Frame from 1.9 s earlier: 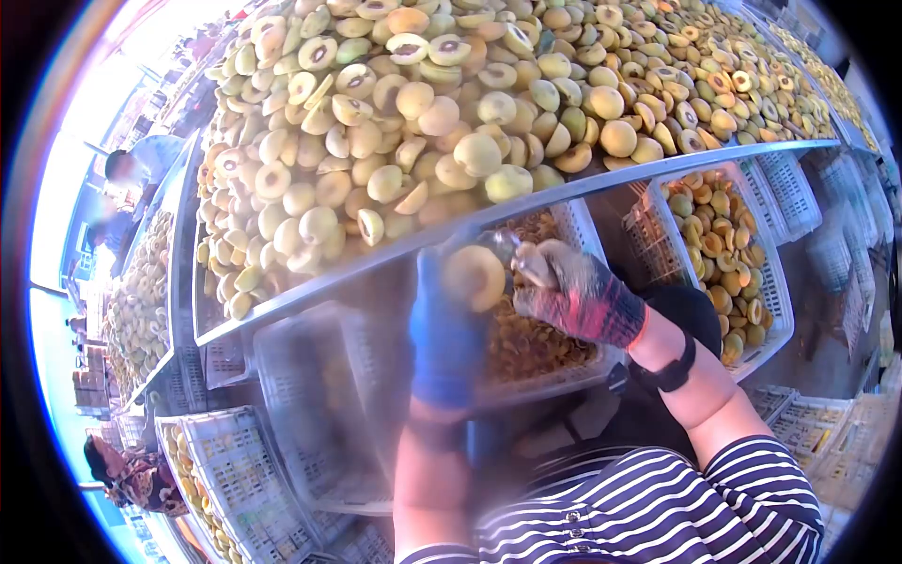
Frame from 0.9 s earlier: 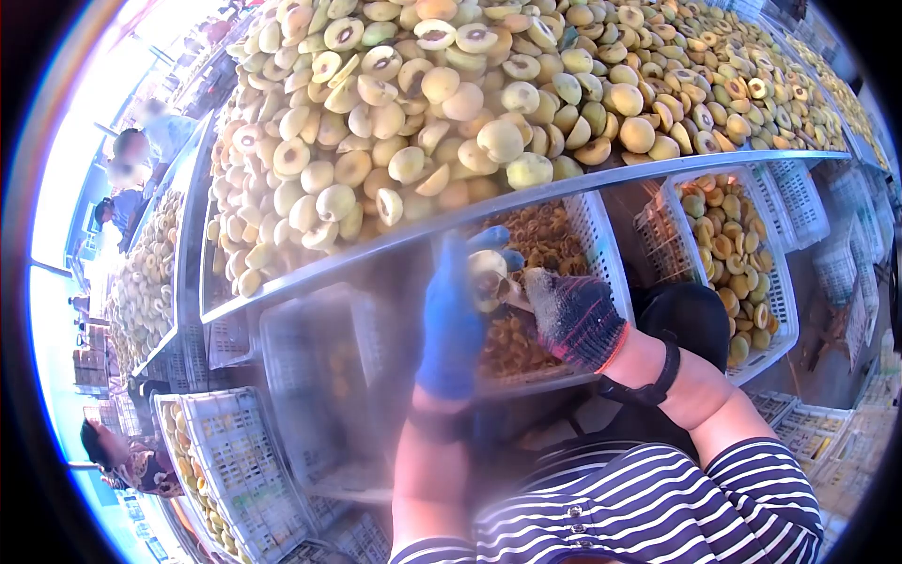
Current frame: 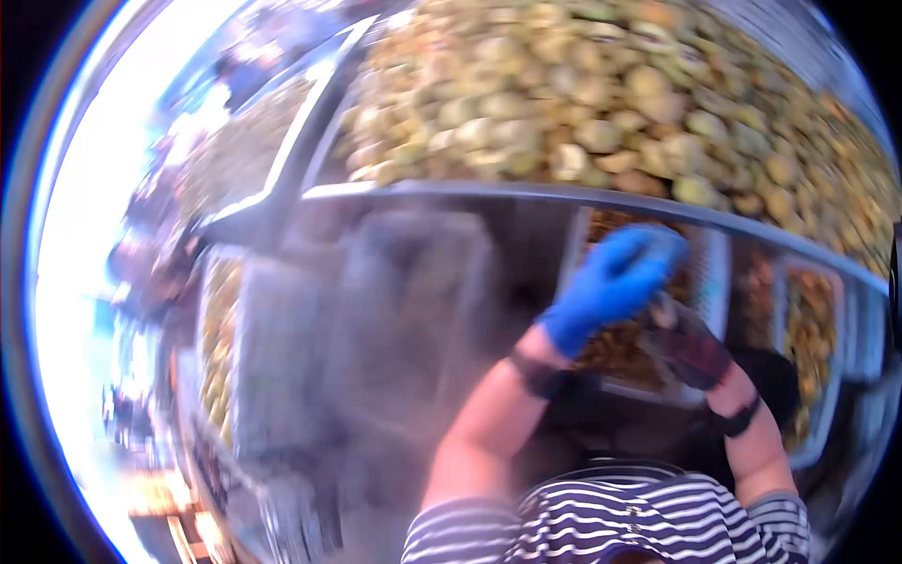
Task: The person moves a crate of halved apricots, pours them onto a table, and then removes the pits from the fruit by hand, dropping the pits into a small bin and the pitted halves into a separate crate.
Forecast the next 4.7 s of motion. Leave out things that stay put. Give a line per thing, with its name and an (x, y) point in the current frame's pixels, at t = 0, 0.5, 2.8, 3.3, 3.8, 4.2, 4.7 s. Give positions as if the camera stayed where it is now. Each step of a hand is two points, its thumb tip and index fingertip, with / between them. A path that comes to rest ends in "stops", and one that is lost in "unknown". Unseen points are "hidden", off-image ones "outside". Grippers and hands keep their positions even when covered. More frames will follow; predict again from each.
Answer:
metal pitting knife: (666, 299) (668, 306) hidden hidden (672, 201) (717, 242) (700, 266)
apricot half: hidden hidden hidden hidden (628, 205) (700, 216) (665, 239)
left hand: (671, 260)/(679, 253) (690, 237)/(698, 259) (176, 493)/(130, 414) (535, 172)/(522, 149) (642, 200)/(630, 166) (702, 208)/(705, 178) (665, 228)/(659, 190)
right hand: (649, 340)/(639, 309) (651, 339)/(646, 308) (680, 119)/(673, 92) (560, 147)/(565, 131) (652, 244)/(665, 215) (705, 269)/(721, 263) (699, 293)/(706, 272)

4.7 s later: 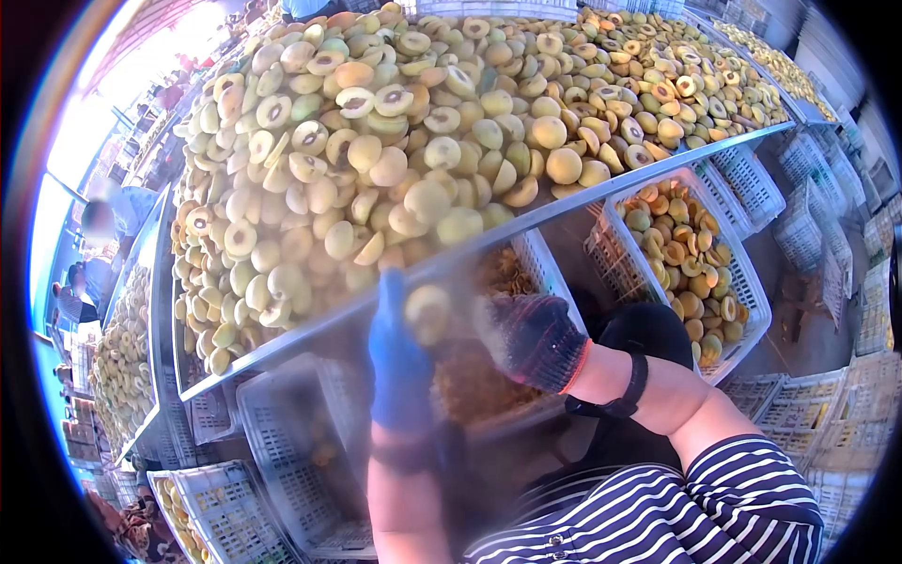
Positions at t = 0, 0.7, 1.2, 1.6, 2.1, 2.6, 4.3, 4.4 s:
metal pitting knife: (472, 316) (446, 326) (459, 350) (452, 344) (454, 354) (460, 368) hidden hidden
apricot half: (427, 312) (412, 327) (429, 345) (432, 321) (436, 328) (450, 341) hidden hidden
left hand: (421, 302)/(397, 270) (412, 324)/(397, 277) (418, 320)/(433, 308) (409, 311)/(418, 284) (413, 289)/(438, 294) (437, 303)/(462, 316) unknown
right hand: (488, 340)/(481, 318) (452, 359)/(460, 339) (463, 370)/(466, 349) (458, 377)/(446, 367) (467, 387)/(445, 387) (472, 389)/(455, 383) unknown

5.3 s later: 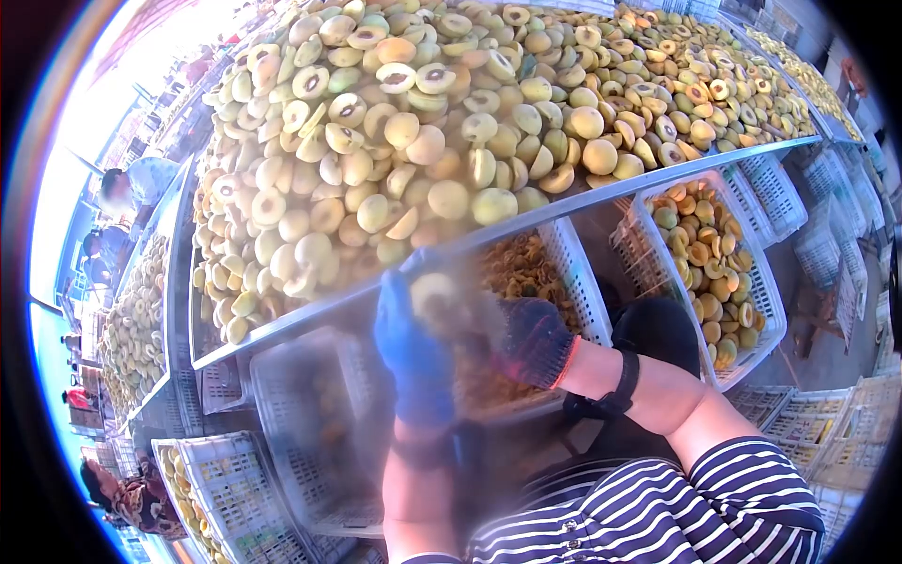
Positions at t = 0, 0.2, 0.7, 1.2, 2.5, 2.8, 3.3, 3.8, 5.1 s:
metal pitting knife: (468, 310) (458, 315) (470, 323) (490, 346) (578, 303) (565, 253) (501, 303) (495, 323) (523, 303)
apricot half: (434, 299) (429, 299) (451, 302) (480, 321) hidden hidden hidden hidden hidden
apricot half: hidden hidden hidden hidden (515, 281) (525, 277) (466, 297) (468, 302) hidden
left hand: (388, 283)/(417, 260) (382, 284)/(415, 262) (417, 277)/(438, 264) (447, 268)/(481, 286) (504, 305)/(510, 271) (531, 306)/(512, 247) (420, 265)/(447, 248) (417, 281)/(455, 269) (454, 226)/(415, 214)
right hand: (463, 337)/(464, 321) (461, 338)/(460, 322) (467, 355)/(459, 335) (494, 382)/(477, 373) (585, 327)/(586, 311) (556, 283)/(537, 287) (496, 337)/(497, 305) (492, 365)/(476, 341) (538, 344)/(539, 329)

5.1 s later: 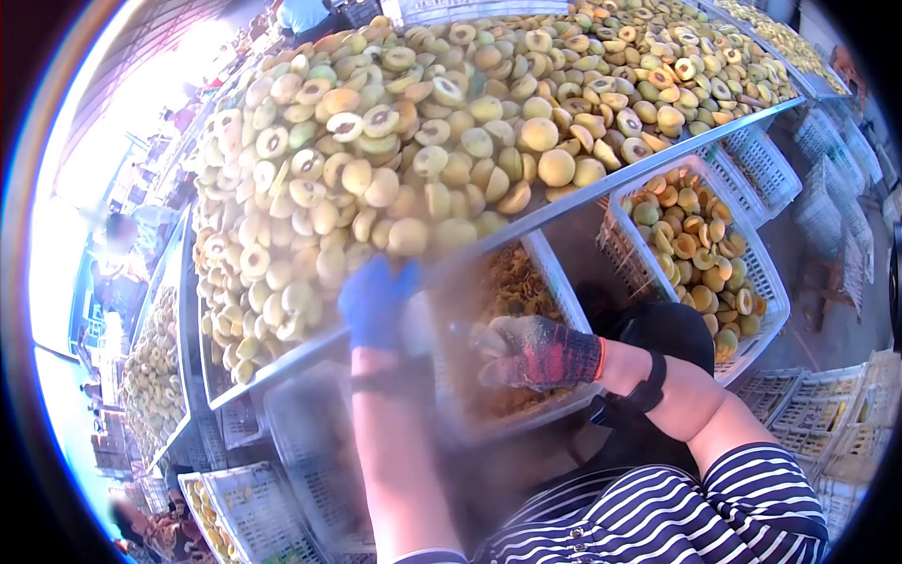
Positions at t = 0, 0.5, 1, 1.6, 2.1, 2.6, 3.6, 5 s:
metal pitting knife: (472, 334) (445, 303) (431, 325) (422, 344) (447, 342) (447, 350) (448, 360) (458, 375)
orange apricot half: hidden (413, 279) (400, 317) (402, 324) (414, 318) (419, 318) (434, 330) (373, 357)
left hand: (411, 264)/(377, 255) (395, 283)/(400, 263) (394, 311)/(377, 285) (372, 317)/(379, 287) (400, 323)/(401, 288) (397, 321)/(401, 289) (398, 303)/(430, 302) (355, 348)/(355, 325)
right hand: (488, 373)/(493, 356) (456, 344)/(459, 326) (425, 364)/(436, 341) (415, 381)/(408, 359) (425, 376)/(420, 355) (434, 389)/(414, 369) (435, 398)/(419, 378) (477, 409)/(472, 404)

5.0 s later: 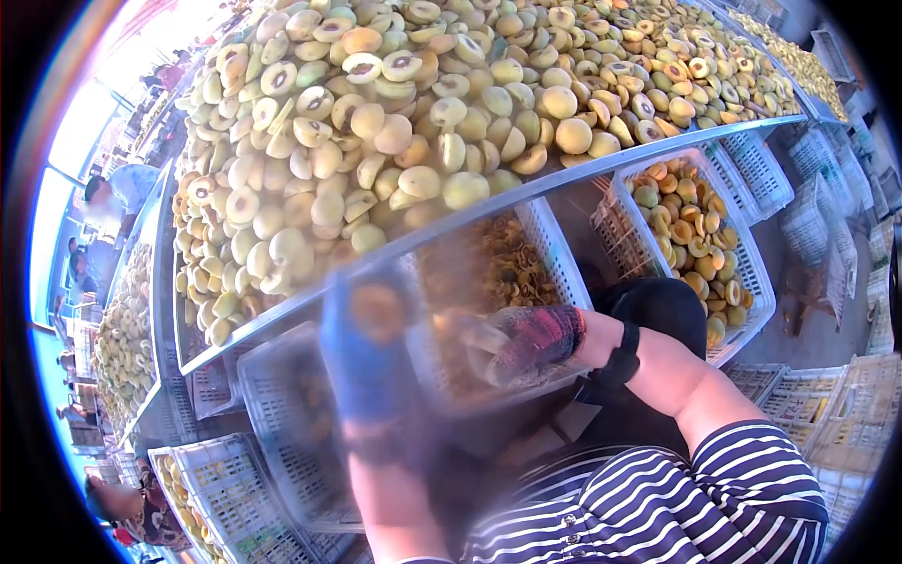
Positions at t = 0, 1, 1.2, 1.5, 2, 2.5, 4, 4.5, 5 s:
metal pitting knife: (474, 333) (530, 305) (499, 277) (515, 240) (470, 259) (468, 261) (466, 333) (497, 340) (531, 318)
apricot half: (368, 238) (425, 273) (440, 283) (466, 299) (421, 268) (463, 271) (461, 294) (300, 392) hidden
left hand: (361, 297)/(358, 274) (385, 226)/(350, 233) (396, 229)/(364, 223) (483, 300)/(464, 247) (400, 251)/(413, 222) (444, 257)/(434, 231) (435, 247)/(467, 260) (272, 364)/(283, 334) (379, 252)/(362, 253)
right hand: (494, 370)/(486, 366) (550, 318)/(546, 314) (509, 294)/(512, 280) (502, 264)/(490, 257) (462, 299)/(476, 260) (455, 306)/(454, 283) (471, 361)/(450, 357) (515, 368)/(500, 364) (551, 344)/(543, 329)

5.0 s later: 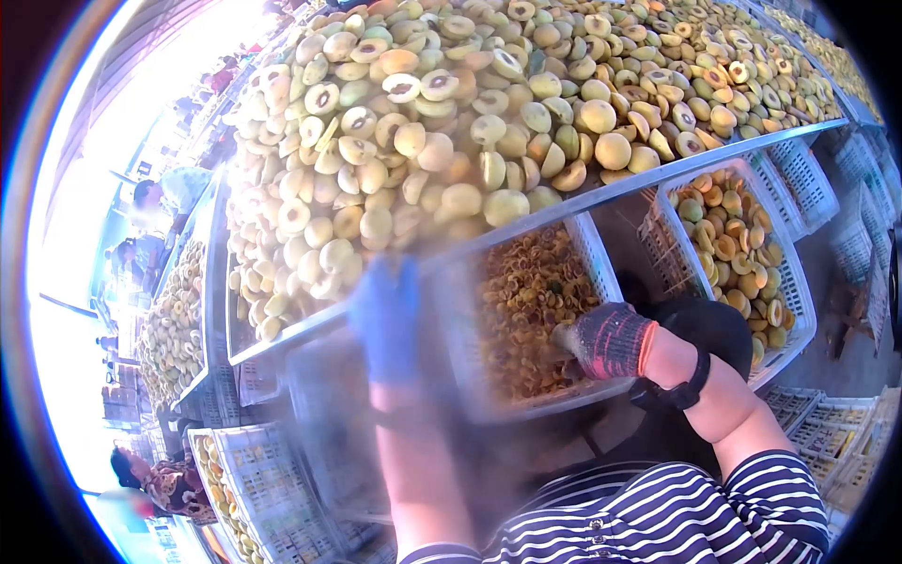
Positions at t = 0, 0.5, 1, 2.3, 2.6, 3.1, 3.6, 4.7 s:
metal pitting knife: (562, 336) (524, 319) (476, 278) (502, 304) (509, 305) (503, 316) (497, 330) (512, 352)
apricot half: hidden hidden (451, 286) (471, 289) (480, 297) (477, 304) (482, 309) (440, 324)
left hand: (419, 268)/(404, 268) (423, 254)/(392, 248) (437, 294)/(407, 246) (455, 277)/(456, 248) (464, 283)/(463, 254) (443, 288)/(469, 272) (473, 281)/(500, 290) (395, 292)/(442, 291)
right hand: (579, 362)/(573, 346) (529, 337)/(539, 322) (481, 310)/(479, 286) (505, 332)/(518, 310) (509, 334)/(516, 309) (494, 342)/(494, 321) (492, 359)/(489, 327) (531, 378)/(518, 377)

